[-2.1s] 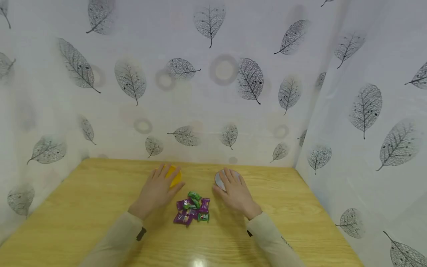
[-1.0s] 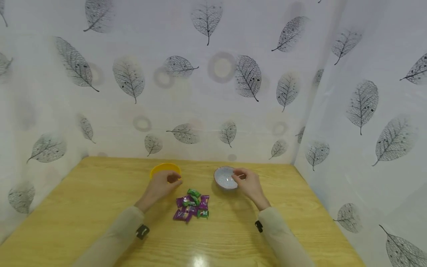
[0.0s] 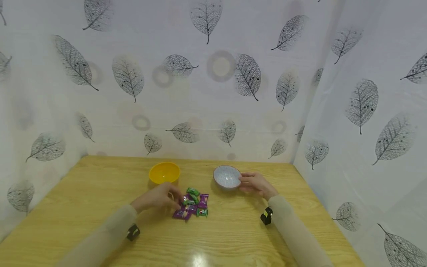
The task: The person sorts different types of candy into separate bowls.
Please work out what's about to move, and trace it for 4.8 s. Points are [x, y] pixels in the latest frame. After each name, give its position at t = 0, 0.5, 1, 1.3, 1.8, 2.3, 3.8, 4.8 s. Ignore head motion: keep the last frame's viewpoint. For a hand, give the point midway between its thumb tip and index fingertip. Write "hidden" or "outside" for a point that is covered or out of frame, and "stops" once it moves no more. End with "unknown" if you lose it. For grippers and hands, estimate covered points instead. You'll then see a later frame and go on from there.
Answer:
purple wrapped candy: [182, 214] [183, 214] [182, 216] [180, 216] [181, 217] [180, 215] [199, 181] [216, 174]
left hand: [180, 207] [177, 215] [177, 216] [176, 216] [178, 218] [176, 217] [198, 185] [215, 177]

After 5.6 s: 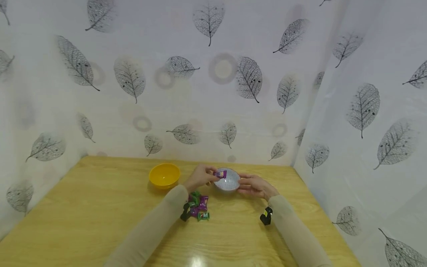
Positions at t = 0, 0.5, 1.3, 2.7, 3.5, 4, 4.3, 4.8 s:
purple wrapped candy: [220, 174] [221, 173] [221, 172] [225, 183] stops
left hand: [219, 178] [220, 176] [220, 176] [202, 183] [192, 201] [189, 210] [189, 213] [188, 215]

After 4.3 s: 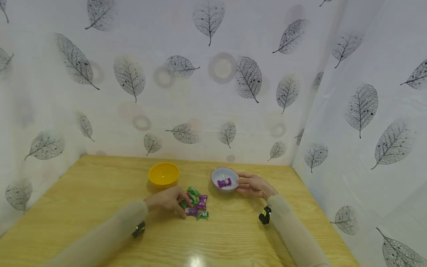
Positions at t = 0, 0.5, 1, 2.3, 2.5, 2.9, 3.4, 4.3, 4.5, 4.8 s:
purple wrapped candy: [191, 211] [191, 214] [190, 216] [195, 202] [196, 197] [205, 192] [215, 182] [225, 181] stops
left hand: [189, 212] [188, 214] [187, 215] [189, 203] [192, 199] [203, 194] [212, 185] [221, 182] stops

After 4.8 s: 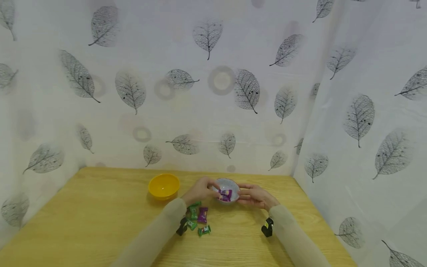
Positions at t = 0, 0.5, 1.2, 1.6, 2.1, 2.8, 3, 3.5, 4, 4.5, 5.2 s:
purple wrapped candy: [183, 213] [183, 213] [183, 213] [183, 213] [185, 211] [187, 210] [186, 211] [186, 212] [185, 211] [187, 207] [196, 201]
left hand: [220, 193] [212, 195] [200, 201] [194, 205] [186, 211] [183, 214] [183, 214] [184, 214] [183, 214] [186, 211] [194, 205]

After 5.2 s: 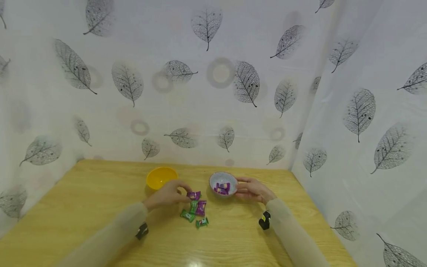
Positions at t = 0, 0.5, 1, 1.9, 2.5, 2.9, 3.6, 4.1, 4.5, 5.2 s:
purple wrapped candy: [194, 195] [202, 189] [211, 183] [218, 179] [219, 183] stops
left hand: [192, 198] [200, 191] [208, 185] [217, 179] [216, 178] [210, 189] [203, 207] [203, 209] [202, 211] [205, 204]

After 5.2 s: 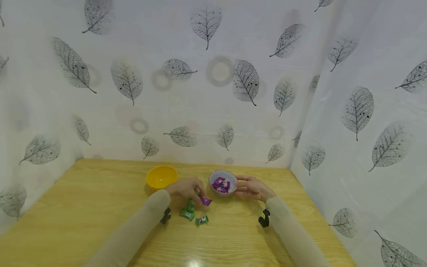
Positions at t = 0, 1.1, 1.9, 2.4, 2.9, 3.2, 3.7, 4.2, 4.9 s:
purple wrapped candy: [205, 200] [216, 184] [224, 183] [224, 185] [220, 184] stops
left hand: [205, 203] [215, 187] [223, 184] [224, 182] [218, 181] [211, 180] [194, 176] [176, 171] [151, 162]
right hand: [235, 182] [235, 183] [235, 183] [235, 183] [236, 183] [237, 181] [237, 176] [226, 182] [215, 202]

